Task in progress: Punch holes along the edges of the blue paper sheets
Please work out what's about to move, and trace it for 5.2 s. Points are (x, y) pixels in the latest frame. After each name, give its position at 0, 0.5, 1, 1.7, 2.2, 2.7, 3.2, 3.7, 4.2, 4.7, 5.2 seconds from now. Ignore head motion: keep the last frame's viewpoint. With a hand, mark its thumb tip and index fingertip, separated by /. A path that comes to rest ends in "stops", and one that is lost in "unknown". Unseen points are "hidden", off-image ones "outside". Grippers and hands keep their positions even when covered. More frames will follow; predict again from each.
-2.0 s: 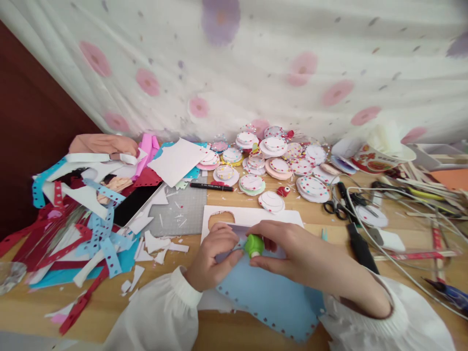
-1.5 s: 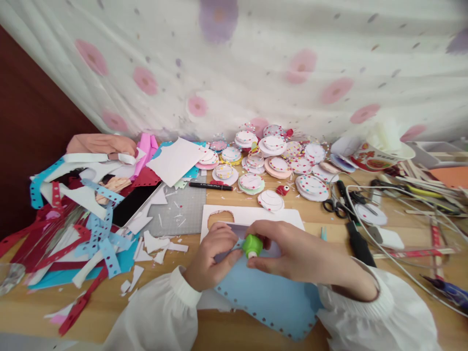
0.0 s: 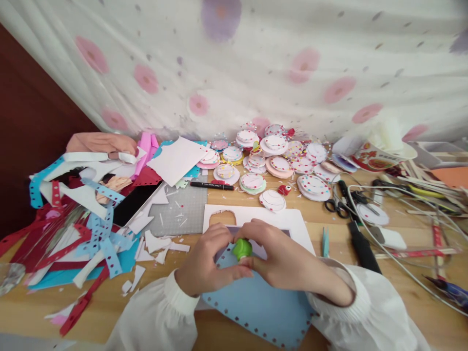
light blue paper sheet: (257, 296) (254, 299) (261, 298) (265, 300) (266, 297) (264, 299) (264, 293) (264, 292) (262, 292) (254, 311) (257, 309)
small green craft punch: (242, 251) (239, 246) (247, 249) (256, 251) (253, 243) (252, 252) (250, 253) (253, 251) (250, 251) (247, 261) (251, 263)
left hand: (256, 275)/(242, 251) (248, 263)/(237, 254) (252, 269)/(236, 257) (244, 254)/(235, 258) (244, 255)/(234, 258) (239, 247)/(236, 257) (239, 249)/(237, 257) (237, 247)/(234, 258) (237, 247)/(234, 258) (240, 252)/(221, 268) (239, 254)/(224, 273)
right hand: (247, 258)/(237, 249) (249, 253)/(233, 247) (252, 261)/(243, 248) (258, 265)/(249, 252) (254, 258)/(244, 242) (252, 269)/(241, 249) (249, 274)/(242, 254) (249, 275)/(239, 244) (244, 273)/(243, 253) (238, 281)/(241, 265) (245, 289)/(245, 267)

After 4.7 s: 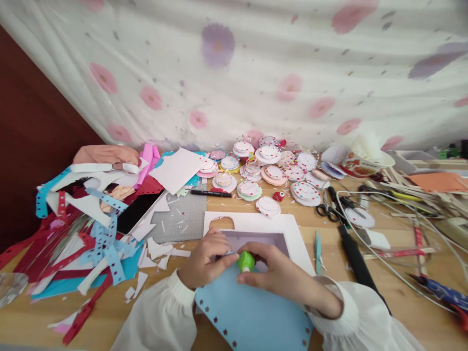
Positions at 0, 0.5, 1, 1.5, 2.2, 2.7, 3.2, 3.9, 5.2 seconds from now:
light blue paper sheet: (253, 306) (255, 304) (262, 304) (262, 310) (253, 305) (230, 314) (229, 315) (258, 337) (260, 321)
small green craft punch: (246, 261) (250, 263) (253, 265) (250, 270) (255, 258) (273, 243) (291, 290) (246, 295) (227, 276)
left hand: (239, 253)/(223, 268) (239, 254)/(225, 273) (253, 275)/(240, 265) (264, 305)/(243, 277) (246, 279)/(242, 260) (208, 283)/(203, 267) (197, 286)/(192, 276) (250, 296)/(246, 278) (223, 264)/(228, 255)
right hand: (238, 279)/(241, 266) (245, 286)/(244, 267) (252, 280)/(253, 270) (255, 285)/(247, 274) (254, 274)/(247, 259) (273, 252)/(265, 245) (295, 306)/(283, 284) (247, 339)/(236, 286) (253, 279)/(259, 287)

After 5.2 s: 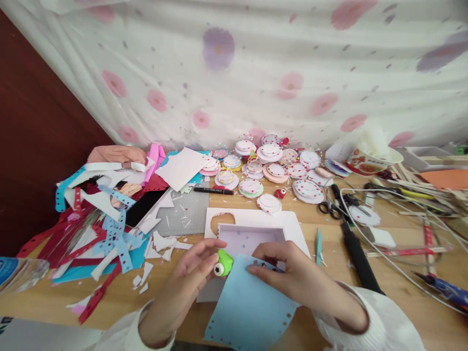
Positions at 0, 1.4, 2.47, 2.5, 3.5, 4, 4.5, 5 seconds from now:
small green craft punch: (222, 263) (225, 264) (234, 267) (234, 267) (235, 262) (236, 259) (238, 257) (241, 258)
left hand: (219, 252)/(225, 246) (234, 275)/(226, 252) (240, 277)/(235, 256) (240, 277)/(235, 256) (243, 272)/(239, 252) (244, 267)/(241, 251) (247, 265)/(245, 250) (244, 265)/(249, 251)
right hand: (248, 268)/(254, 276) (249, 262)/(252, 273) (250, 266)/(246, 273) (250, 266)/(246, 273) (249, 261)/(245, 268) (250, 258)/(245, 264) (255, 266)/(247, 242) (242, 280)/(236, 258)

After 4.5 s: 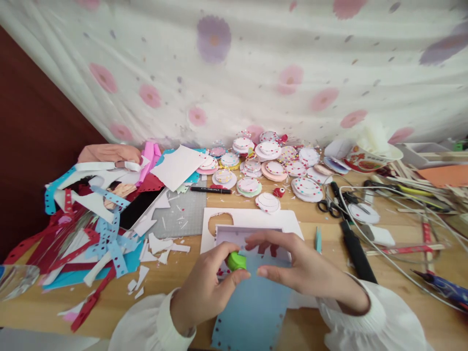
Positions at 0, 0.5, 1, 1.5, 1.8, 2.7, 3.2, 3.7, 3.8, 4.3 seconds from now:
light blue paper sheet: (252, 304) (249, 308) (249, 307) (251, 301) (242, 304) (240, 286) (237, 265) (258, 269) (259, 268) (239, 277)
small green craft punch: (236, 261) (239, 263) (239, 261) (235, 256) (228, 257) (238, 239) (276, 211) (261, 228) (266, 228) (247, 216)
left hand: (245, 270)/(243, 254) (242, 270)/(247, 255) (246, 270)/(248, 253) (244, 267)/(237, 246) (237, 270)/(236, 246) (249, 259)/(247, 219) (222, 256)/(217, 259) (236, 238)/(238, 230) (232, 230)/(232, 223) (224, 236)/(227, 231)
right hand: (254, 272)/(245, 245) (240, 286)/(234, 263) (243, 292)/(230, 254) (255, 257)/(265, 268) (248, 258)/(256, 272) (245, 248)/(242, 239) (281, 213)/(277, 217) (266, 240)/(265, 232) (269, 239)/(270, 230) (254, 220)/(246, 205)

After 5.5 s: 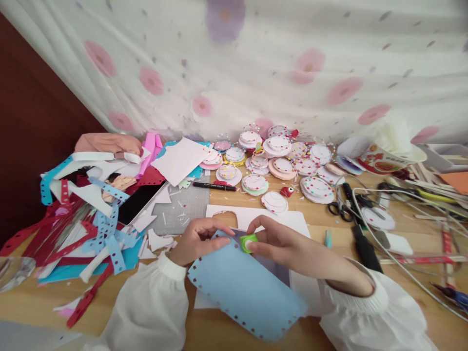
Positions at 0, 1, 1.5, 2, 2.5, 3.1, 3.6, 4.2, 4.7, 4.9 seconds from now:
light blue paper sheet: (245, 286) (245, 295) (245, 295) (244, 297) (244, 297) (244, 297) (241, 298) (253, 318) stops
small green craft punch: (249, 243) (247, 257) (246, 256) (246, 256) (246, 256) (245, 256) (242, 255) (248, 270) (248, 269) (248, 273)
left hand: (230, 240)/(233, 236) (232, 244)/(235, 240) (231, 244)/(235, 241) (231, 245)/(235, 242) (230, 245)/(234, 242) (229, 245)/(234, 244) (226, 233)/(237, 232) (260, 316)/(243, 272) (247, 309)/(237, 280) (234, 287)/(240, 278)
right hand: (250, 245)/(251, 240) (243, 274)/(235, 253) (240, 278)/(239, 261) (239, 273)/(242, 264) (239, 274)/(244, 265) (239, 272)/(244, 264) (239, 270)/(243, 263) (249, 284)/(236, 273) (244, 290)/(241, 276) (243, 297)/(243, 280)

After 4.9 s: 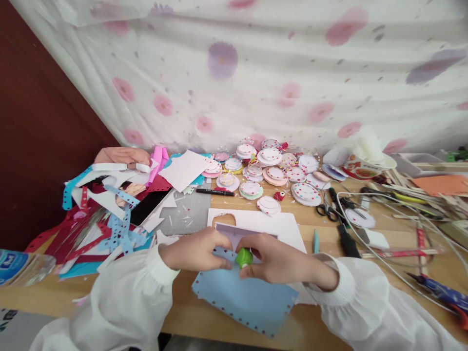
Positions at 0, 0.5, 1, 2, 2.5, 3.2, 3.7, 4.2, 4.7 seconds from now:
small green craft punch: (244, 257) (244, 258) (241, 255) (245, 242) (244, 255) stops
left hand: (232, 268)/(237, 262) (235, 268)/(238, 262) (249, 281)/(237, 252) (224, 263)/(229, 254) (227, 257)/(234, 252) stops
right hand: (240, 275)/(240, 264) (241, 275)/(242, 265) (245, 267)/(234, 259) (242, 253)/(236, 243) (243, 274)/(234, 254) (239, 271)/(236, 256) (239, 273)/(232, 255) (240, 275)/(234, 254) (240, 272)/(235, 259)

